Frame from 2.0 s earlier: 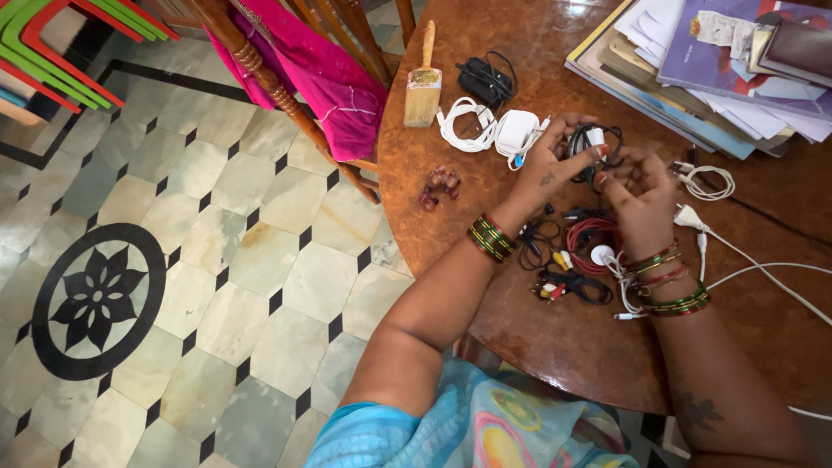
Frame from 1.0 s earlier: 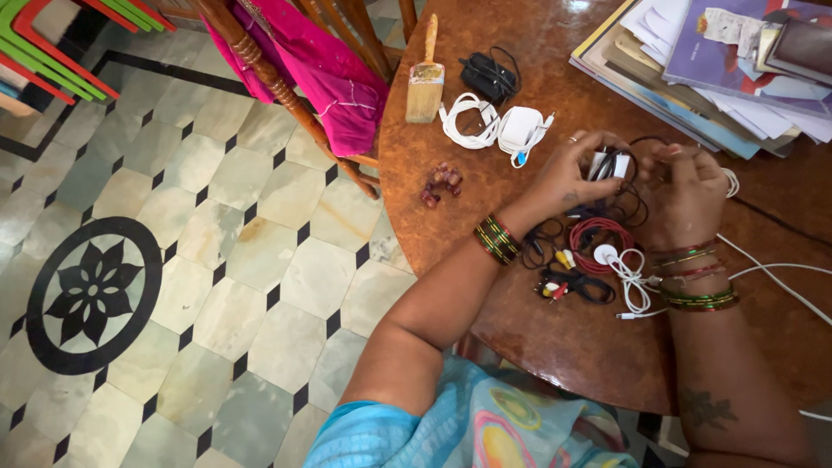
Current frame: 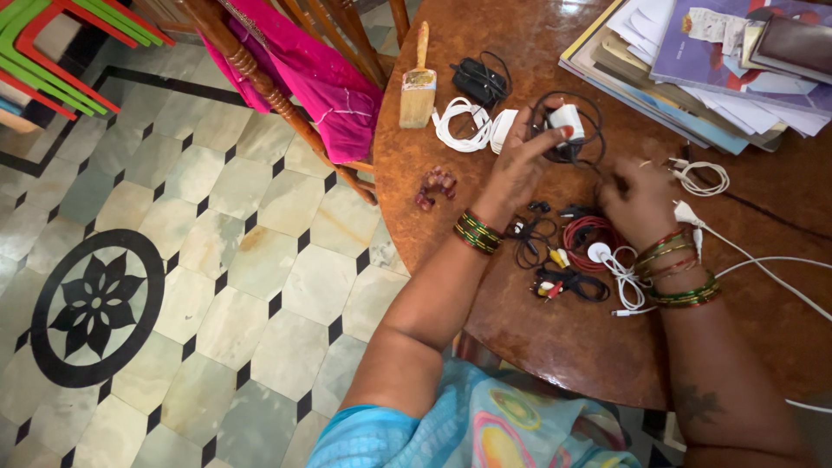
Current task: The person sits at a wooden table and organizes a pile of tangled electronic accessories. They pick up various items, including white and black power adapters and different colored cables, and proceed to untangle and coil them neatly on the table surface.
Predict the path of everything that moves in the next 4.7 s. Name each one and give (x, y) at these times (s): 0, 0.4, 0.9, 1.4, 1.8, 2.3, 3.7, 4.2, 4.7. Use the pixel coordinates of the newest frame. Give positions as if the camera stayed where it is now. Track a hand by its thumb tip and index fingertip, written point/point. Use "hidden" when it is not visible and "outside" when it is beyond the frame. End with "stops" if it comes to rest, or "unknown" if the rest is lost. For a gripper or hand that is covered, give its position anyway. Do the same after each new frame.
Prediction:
white charger with black cable: (566, 125) (553, 119) (582, 139) (591, 141) (605, 160) (597, 170) (590, 170) (583, 162) (584, 161)
left hand: (562, 132)/(559, 104) (547, 123)/(543, 99) (574, 144)/(577, 116) (572, 139)/(589, 108) (601, 180)/(605, 136) (602, 193)/(608, 145) (599, 194)/(605, 153) (595, 178)/(592, 138) (599, 174)/(597, 132)
right hand: (607, 181)/(608, 173) (583, 211)/(578, 197) (597, 171)/(604, 154) (595, 167)/(609, 156) (631, 161)/(611, 135) (650, 156)/(605, 153) (630, 182)/(609, 139) (619, 181)/(608, 139) (622, 177)/(602, 136)

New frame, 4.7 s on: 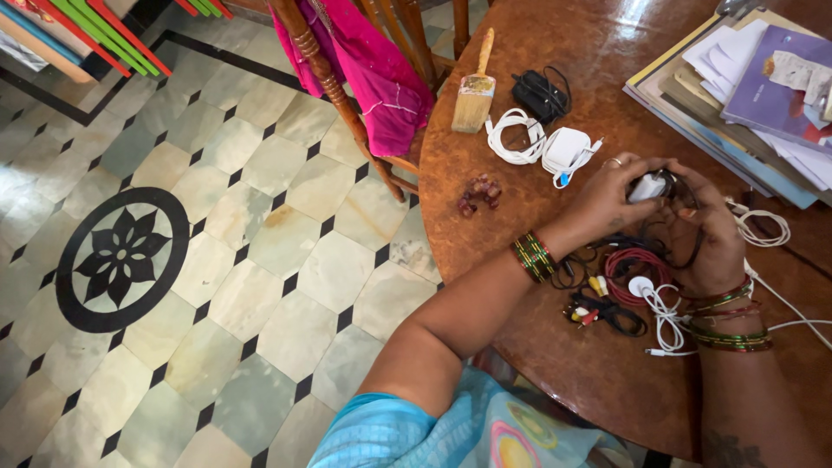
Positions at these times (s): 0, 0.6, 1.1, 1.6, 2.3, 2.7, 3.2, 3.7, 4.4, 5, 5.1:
white charger with black cable: (649, 187) (652, 187) (634, 178) (641, 172) (647, 168) (649, 179) (658, 181) (671, 203) (667, 206) (658, 187) (653, 181)
left hand: (661, 204)/(665, 160) (661, 204)/(660, 164) (655, 191)/(649, 156) (648, 174)/(655, 142) (636, 166)/(655, 137) (651, 187)/(659, 152) (660, 191)/(674, 152) (668, 215)/(693, 177) (670, 227)/(687, 188) (660, 193)/(660, 161) (654, 181)/(655, 154)
right hand: (690, 210)/(674, 165) (683, 195)/(671, 167) (682, 197)/(675, 174) (689, 190)/(672, 169) (684, 199)/(670, 178) (687, 193)/(697, 187) (721, 186)/(710, 187) (697, 194)/(697, 212) (759, 181)/(748, 191) (712, 193)/(703, 203) (707, 193)/(695, 201)

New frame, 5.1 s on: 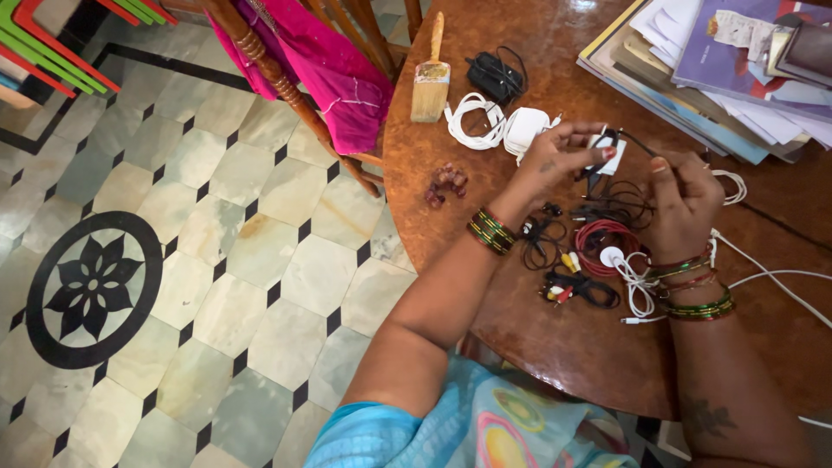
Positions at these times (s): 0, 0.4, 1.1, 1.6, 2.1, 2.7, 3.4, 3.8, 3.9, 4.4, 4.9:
white charger with black cable: (605, 155) (600, 139) (609, 143) (614, 147) (604, 145) (588, 166) (609, 182) (569, 171) (568, 170) (564, 166) (599, 154)
left hand: (606, 154)/(606, 127) (594, 135)/(592, 120) (590, 136)/(609, 114) (595, 146)/(615, 103) (601, 150)/(616, 116) (578, 156)/(624, 149) (615, 174)/(630, 172) (566, 137)/(584, 144) (563, 134)/(578, 141) (556, 130)/(562, 132) (579, 135)/(593, 128)
right hand: (655, 162)/(645, 170) (618, 174)/(622, 157) (615, 184)/(628, 172) (611, 182)/(624, 165) (606, 184)/(618, 172) (641, 169)/(646, 163) (642, 170)/(643, 162) (602, 179)/(605, 164) (598, 180)/(600, 166) (573, 205)/(585, 173) (606, 183)/(614, 175)

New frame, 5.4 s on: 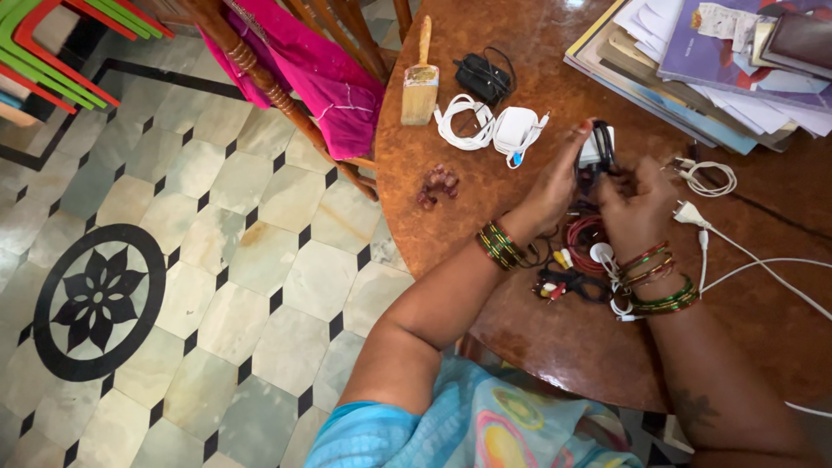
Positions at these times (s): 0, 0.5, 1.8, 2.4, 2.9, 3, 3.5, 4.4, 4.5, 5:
white charger with black cable: (597, 148) (570, 143) (582, 140) (573, 147) (573, 146) (572, 146) (474, 108) (474, 126) stops
left hand: (579, 133)/(595, 129) (554, 126)/(578, 130) (592, 147)/(583, 113) (596, 151)/(577, 116) (605, 156)/(591, 122) (604, 156)/(591, 124) (510, 94)/(474, 86) (442, 179)/(432, 182) (441, 180)/(431, 176) (445, 180)/(436, 165)
right hand: (603, 178)/(620, 176) (577, 191)/(592, 165) (617, 160)/(620, 152) (612, 166)/(613, 158) (608, 166)/(613, 170) (604, 166)/(610, 169) (580, 179)/(591, 164) (591, 189)/(591, 190) (590, 189)/(591, 190) (584, 190)/(581, 186)

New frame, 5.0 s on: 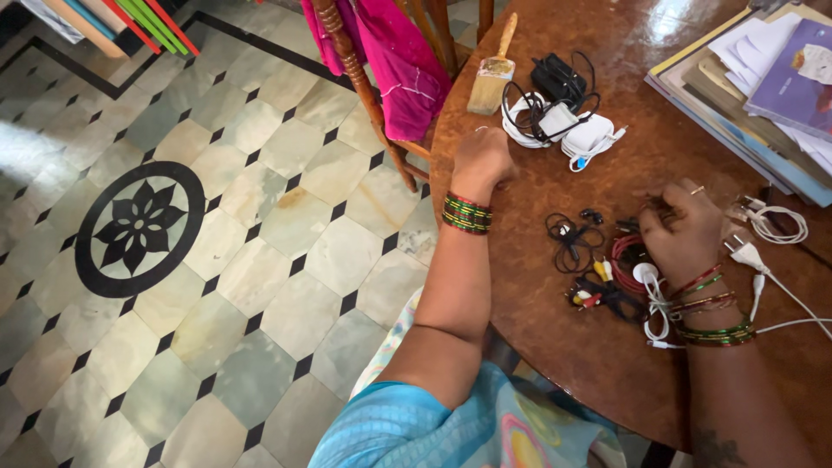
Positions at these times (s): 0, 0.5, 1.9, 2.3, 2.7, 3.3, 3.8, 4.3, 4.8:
bunch of red grapes: hidden hidden (598, 173) (619, 179) (630, 199) (626, 202) (642, 199) stops
left hand: (504, 174)/(499, 157) (508, 147)/(503, 141) (598, 170)/(597, 162) (632, 192)/(629, 182) (641, 191)/(623, 178) (618, 153)/(626, 136) outside (690, 213)/(712, 192) (634, 170)/(654, 150)
right hand: (649, 209)/(648, 203) (647, 208)/(643, 198) (612, 217)/(625, 191) (618, 215)/(627, 200) (624, 208)/(638, 192) (647, 201)/(659, 197) (657, 196)/(668, 194) (667, 195)/(667, 186) (664, 197)/(674, 186)

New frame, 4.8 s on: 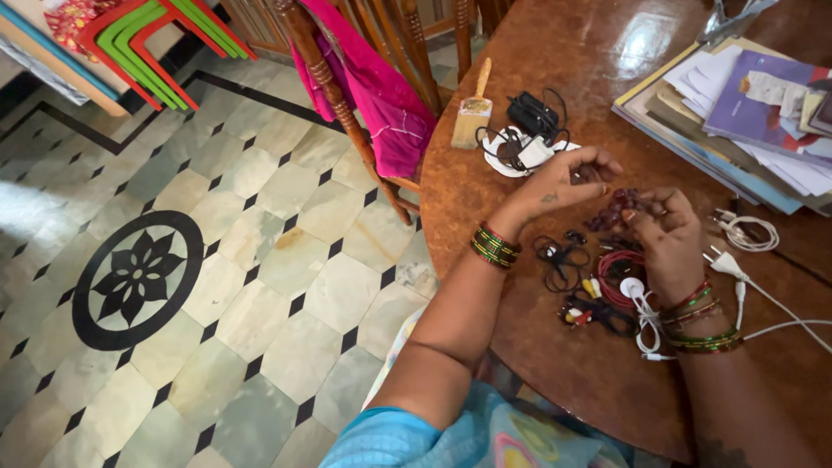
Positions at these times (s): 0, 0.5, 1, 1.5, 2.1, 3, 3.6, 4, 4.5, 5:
left hand: (602, 189)/(616, 170) (606, 202)/(622, 181) (616, 209)/(626, 195) (622, 210)/(620, 200) (606, 355)/(614, 345) (626, 428)/(635, 425) (628, 192)/(626, 184) (624, 207)/(625, 194) (618, 212)/(619, 197) (614, 216)/(606, 194)
right hand: (630, 211)/(638, 201) (626, 212)/(630, 200) (626, 204)/(618, 203) (641, 198)/(634, 203) (635, 205)/(630, 208) (637, 202)/(631, 206) (654, 196)/(645, 199) (655, 195)/(648, 196) (654, 196)/(646, 198) (649, 198)/(643, 199)

